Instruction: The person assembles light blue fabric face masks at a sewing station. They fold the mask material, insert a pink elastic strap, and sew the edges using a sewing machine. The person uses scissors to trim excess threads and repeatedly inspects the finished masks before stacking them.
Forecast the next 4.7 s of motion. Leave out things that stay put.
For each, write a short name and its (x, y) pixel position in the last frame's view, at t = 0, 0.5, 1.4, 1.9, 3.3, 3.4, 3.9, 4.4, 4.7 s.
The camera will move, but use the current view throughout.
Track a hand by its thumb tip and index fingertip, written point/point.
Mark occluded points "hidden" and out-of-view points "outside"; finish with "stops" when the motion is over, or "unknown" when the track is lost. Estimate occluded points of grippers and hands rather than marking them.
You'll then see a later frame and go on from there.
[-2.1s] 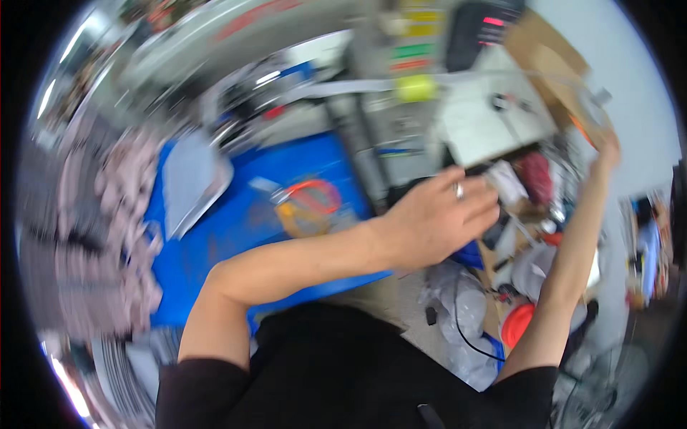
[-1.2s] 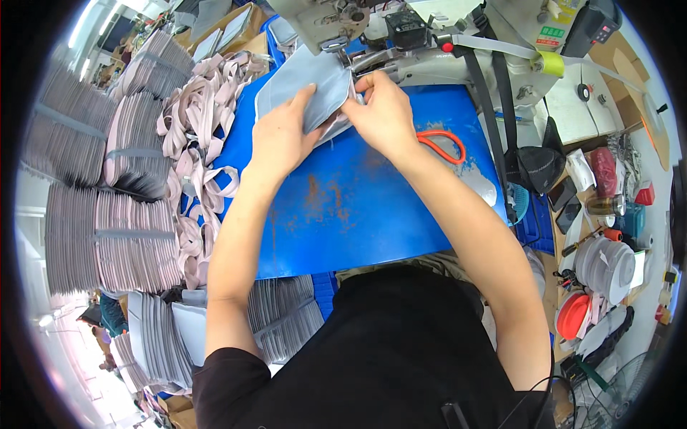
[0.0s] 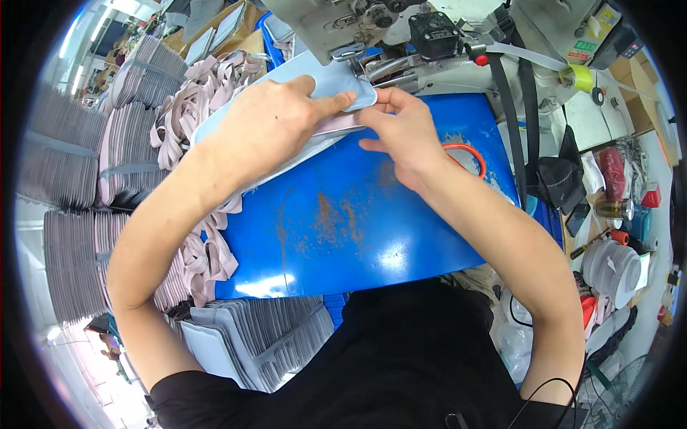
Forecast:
plain light blue fabric panel: (295, 105) (263, 111) (344, 179) (341, 179) (322, 164) (324, 164) (301, 119) (303, 104) (293, 126)
left hand: (315, 119)/(347, 99) (319, 115)/(348, 94) (367, 119)/(368, 98) (275, 194)/(263, 173) (269, 196)/(254, 170) (269, 194)/(254, 168) (245, 132)/(241, 117) (252, 119)/(248, 101) (262, 162)/(250, 141)
right hand: (356, 115)/(359, 102) (364, 102)/(363, 100) (375, 112)/(372, 109) (394, 141)/(376, 131) (400, 155)/(384, 139) (403, 159)/(382, 141) (384, 105)/(376, 98) unknown

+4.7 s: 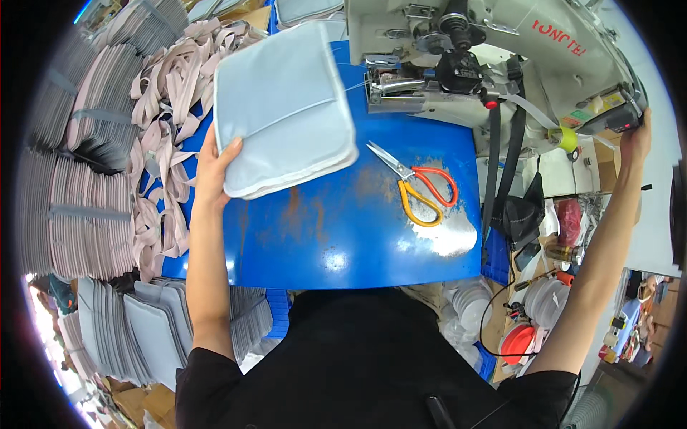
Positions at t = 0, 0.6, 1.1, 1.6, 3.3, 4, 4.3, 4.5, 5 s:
plain light blue fabric panel: (284, 112) (264, 147) (274, 137) hidden hidden hidden hidden hidden hidden
scissors with red and yellow handles: (416, 184) (412, 194) (374, 159) (395, 163) (390, 168) stops
pink strap loop: hidden hidden hidden hidden (248, 220) (292, 224) (304, 303) (305, 276) (311, 202)
light blue panel with mesh pocket: hidden hidden hidden hidden hidden (144, 139) (295, 218) (299, 252) (290, 259)
left hand: (242, 141)/(233, 117) (234, 176)/(224, 154) (246, 160)/(232, 135) (179, 146)/(169, 152) unknown
right hand: (646, 109)/(638, 98) (423, 213)/(421, 171) (355, 169)/(369, 143) (400, 179)/(405, 151) (292, 177)/(286, 178) (284, 179)/(279, 162) (304, 200)/(297, 192) (302, 215)/(303, 200) (330, 215)/(321, 191)

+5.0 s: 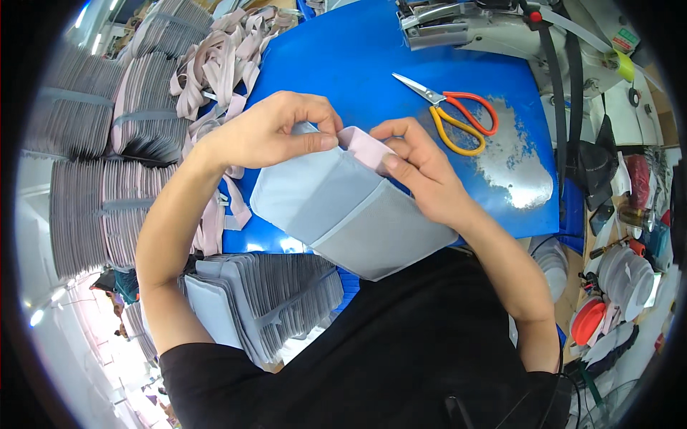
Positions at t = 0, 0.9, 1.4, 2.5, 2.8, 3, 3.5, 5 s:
pink strap loop: (365, 148) (356, 138) (332, 129) (331, 121) (393, 186) (427, 226) (422, 213) (420, 168)
light blue panel with mesh pocket: (346, 212) (340, 200) (331, 196) (313, 200) (341, 147) (351, 116) (360, 102) (356, 52)
left hand: (329, 148)/(324, 142) (319, 137)/(309, 132) (291, 130)/(280, 123) (282, 84)/(269, 86) (338, 32)/(324, 33) (360, 12)/(347, 15) (372, 0)/outside (333, 121)/(396, 85)
right hand: (388, 161)/(376, 136) (403, 186)/(393, 184) (399, 181)/(421, 183) (382, 178)/(379, 169) (397, 126)/(385, 108) (405, 89)/(396, 76) (416, 63)/(407, 56) (434, 92)/(418, 84)

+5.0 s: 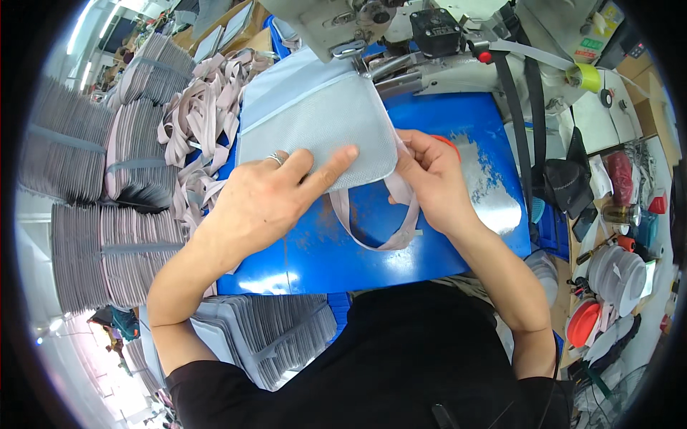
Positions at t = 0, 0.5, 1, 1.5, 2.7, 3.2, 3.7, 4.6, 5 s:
pink strap loop: (381, 223) (362, 168) (379, 167) (389, 143) (408, 220) (401, 211) (400, 237) (395, 246) (399, 243)
light blue panel with mesh pocket: (317, 120) (302, 80) (276, 120) (345, 142) (358, 150) (346, 155) (340, 150) (343, 150) (356, 159)
left hand: (302, 187)/(353, 152) (294, 112)/(339, 91) (341, 129)/(359, 94) (371, 205)/(362, 154) (371, 217)/(363, 178) (403, 243)/(396, 229) (418, 274)/(420, 254) (401, 250)/(395, 232) (425, 291)/(419, 292)
right hand: (390, 150)/(378, 140) (370, 109)/(361, 103) (374, 108)/(362, 102) (405, 176)/(390, 168) (408, 174)/(396, 175) (406, 189)/(399, 183) (368, 134)/(366, 130) (373, 203)/(382, 170) (395, 208)/(399, 190)

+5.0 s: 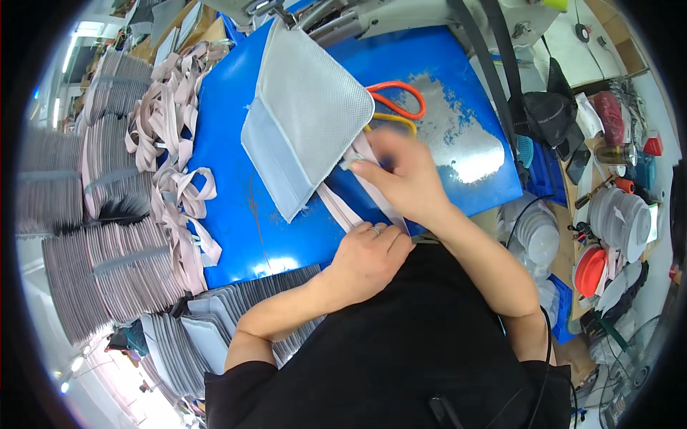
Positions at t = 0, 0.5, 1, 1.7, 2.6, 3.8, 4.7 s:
pink strap loop: (367, 198) (369, 163) (338, 163) (313, 100) (357, 134) (318, 137) (323, 108)
light blue panel with mesh pocket: (303, 116) (280, 96) (247, 90) (225, 54) (316, 135) (262, 75) (232, 85)
left hand: (408, 248)/(400, 250) (287, 166)/(294, 112) (245, 152)/(289, 96) (225, 80)/(262, 48) (323, 90)/(304, 52) (239, 127)/(288, 82) (275, 99)/(283, 51)
right hand: (354, 159)/(357, 140) (344, 116)/(332, 105) (334, 110)/(321, 95) (306, 56)/(301, 54) (327, 89)/(313, 83) (322, 90)/(308, 82) (307, 58)/(299, 54)

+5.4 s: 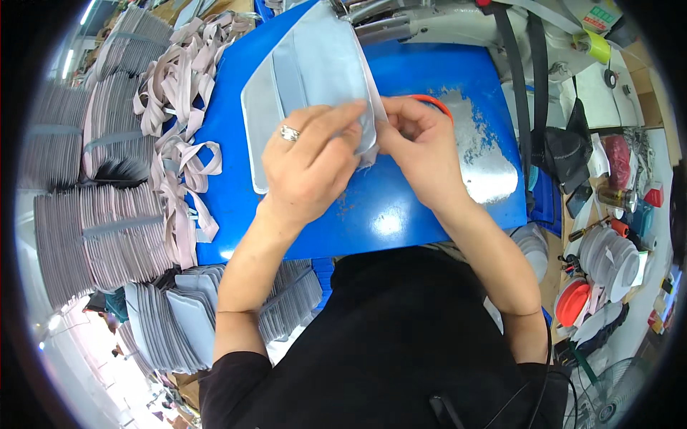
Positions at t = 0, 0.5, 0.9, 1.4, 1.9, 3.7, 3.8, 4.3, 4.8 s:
pink strap loop: (376, 123) (371, 101) (341, 73) (328, 77) (340, 65) hidden hidden hidden hidden
light blue panel with mesh pocket: (309, 97) (296, 67) (286, 53) (281, 81) (276, 104) (330, 117) (326, 114) (309, 120) (298, 111)
left hand: (351, 149)/(349, 138) (353, 115)/(348, 102) (320, 56)/(331, 23) (291, 64)/(331, 39) (304, 59)/(329, 29) (266, 114)/(248, 87) (263, 131)/(248, 105) (227, 128)/(226, 101) (220, 117)/(219, 91)
right hand: (372, 126)/(366, 106) (366, 95)/(355, 84) (348, 41)/(344, 42) (345, 57)/(347, 44) (348, 48)/(351, 47) (368, 41)/(349, 47) (395, 34)/(375, 45) (418, 43)/(406, 56) (384, 101)/(365, 85)

